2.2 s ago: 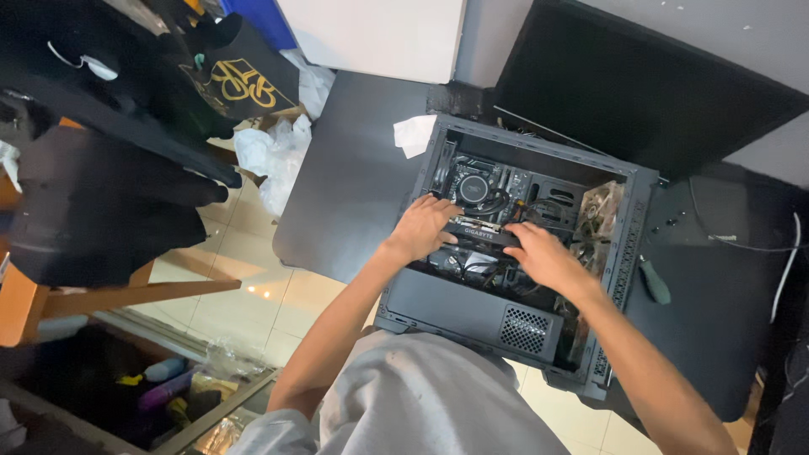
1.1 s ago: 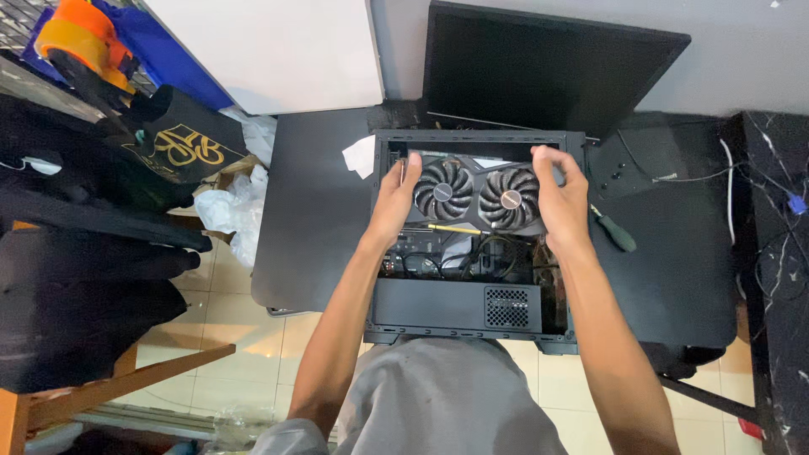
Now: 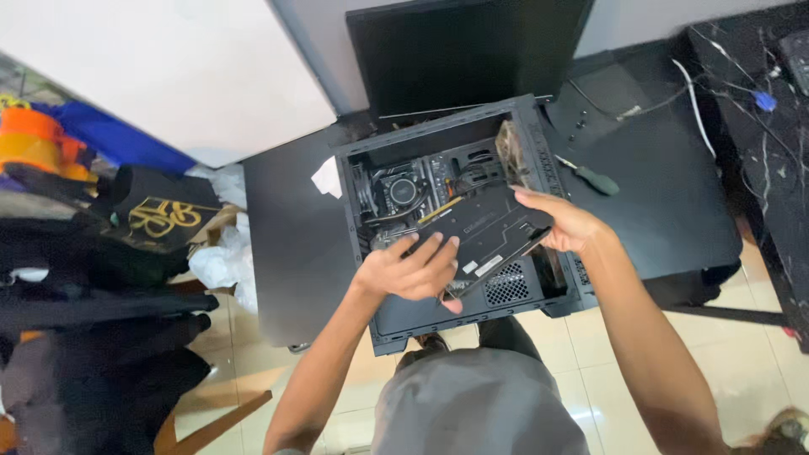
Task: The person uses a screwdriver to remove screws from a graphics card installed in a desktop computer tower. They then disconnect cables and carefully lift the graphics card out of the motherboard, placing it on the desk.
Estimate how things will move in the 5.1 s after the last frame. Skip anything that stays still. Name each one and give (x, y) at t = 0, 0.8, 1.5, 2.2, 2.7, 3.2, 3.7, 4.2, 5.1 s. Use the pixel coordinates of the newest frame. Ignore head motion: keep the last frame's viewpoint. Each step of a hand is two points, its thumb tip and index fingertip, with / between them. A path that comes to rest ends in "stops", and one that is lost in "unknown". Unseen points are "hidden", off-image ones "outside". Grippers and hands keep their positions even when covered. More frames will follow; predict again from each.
Gigabyte dual-fan graphics card: (478, 236) (669, 183) (670, 153) (642, 140) (653, 134) stops
black VGA cable with blue plug: (733, 88) (733, 88) (733, 88) (733, 88) (713, 78) (700, 50) (608, 11) (576, 84) hidden
left hand: (455, 272)/(457, 266) (636, 157)/(623, 147) (640, 117)/(632, 96) (628, 99)/(626, 88) (663, 113)/(632, 107) (652, 68)/(644, 86) (587, 79)/(592, 90) (597, 70)/(566, 90) (588, 84)/(564, 108)
right hand: (517, 190)/(504, 182) (744, 184)/(741, 176) (739, 146)/(745, 145) (683, 145)/(687, 151) (693, 151)/(698, 154) (759, 71)/(767, 69) (652, 29)/(648, 25) (554, 72)/(543, 66) (630, 77)/(620, 64)

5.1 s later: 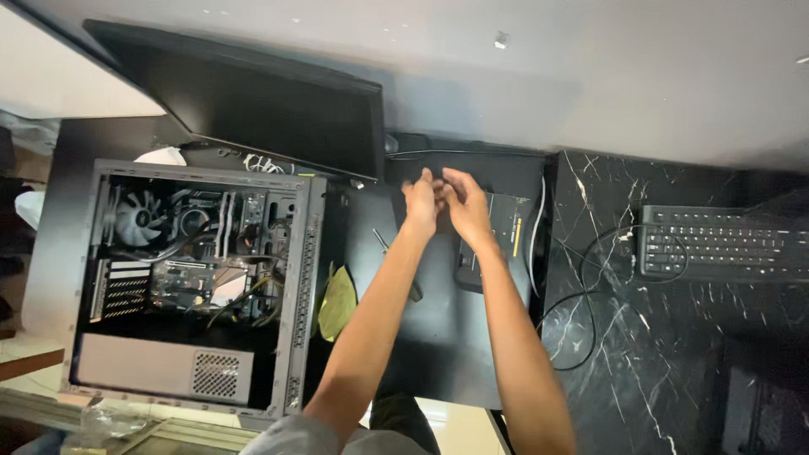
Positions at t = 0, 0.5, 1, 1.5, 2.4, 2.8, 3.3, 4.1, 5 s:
left hand: (428, 170)/(412, 182) (232, 307)/(260, 283) (105, 401)/(135, 379) (102, 314)/(113, 305) (196, 297)/(201, 293) (193, 288)/(194, 290) (169, 300)/(177, 292) (189, 311)/(196, 313) (105, 252)/(145, 268)
right hand: (446, 187)/(442, 168) (378, 303)/(377, 284) (207, 374)/(204, 354) (206, 305)/(206, 290) (195, 304)/(204, 285) (165, 300)/(173, 286) (150, 306)/(170, 301) (174, 303)/(182, 293) (170, 253)/(185, 225)

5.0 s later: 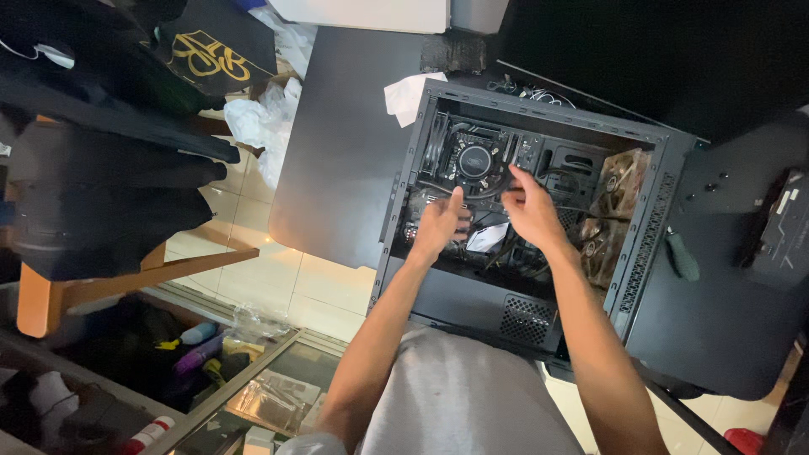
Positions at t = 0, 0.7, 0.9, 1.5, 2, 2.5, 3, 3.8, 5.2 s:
motherboard power cable with yellow and orange wires: (526, 183) (526, 183) (526, 183) (529, 185) (526, 194) (520, 187) (520, 189) (527, 188) (568, 198)
left hand: (464, 187)/(463, 206) (515, 238)/(505, 225) (525, 261)/(509, 241) (528, 234)/(529, 218) (517, 122)/(516, 86) (529, 111)/(511, 95) (528, 109)/(507, 100) (527, 110)/(504, 101) (565, 189)/(581, 174)
right hand: (504, 197)/(511, 169) (538, 206)/(536, 182) (545, 210)/(542, 190) (525, 184)/(532, 196) (523, 180)/(537, 180) (521, 183)/(526, 183) (518, 189)/(527, 185) (529, 186)/(539, 178) (582, 202)/(586, 184)

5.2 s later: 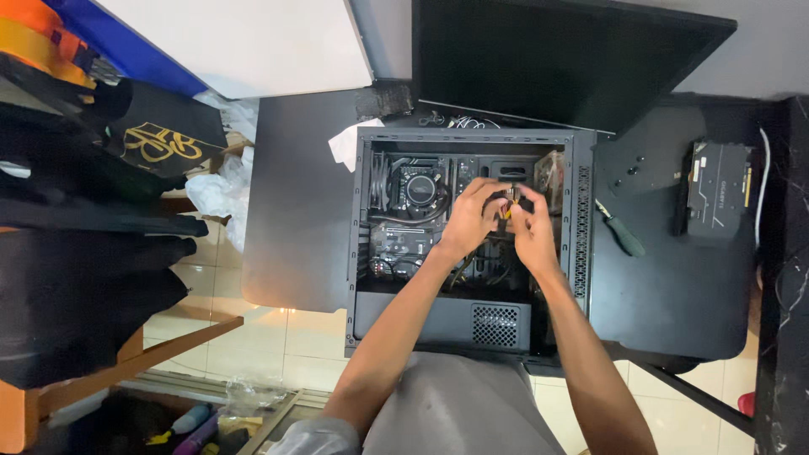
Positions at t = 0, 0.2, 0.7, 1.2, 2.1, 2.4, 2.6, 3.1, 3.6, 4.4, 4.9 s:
motherboard power cable with yellow and orange wires: (507, 205) (508, 206) (505, 204) (502, 202) (485, 178) (484, 177) (483, 177) (482, 175) (482, 175) (482, 175) hidden
left hand: (500, 198)/(510, 183) (501, 197)/(508, 183) (498, 197)/(507, 186) (497, 193)/(504, 183) (475, 215)/(478, 199) (381, 183)/(361, 159) (376, 173)/(351, 158) (374, 166)/(351, 156) stops
right hand: (516, 206)/(517, 190) (519, 202)/(517, 195) (513, 196)/(511, 192) (510, 193)/(503, 193) (481, 181)/(494, 173) (456, 178)/(457, 164) (434, 168)/(430, 160) (401, 164)/(391, 153) (388, 171)/(379, 152) (389, 168)/(386, 159) (407, 167)/(399, 153)

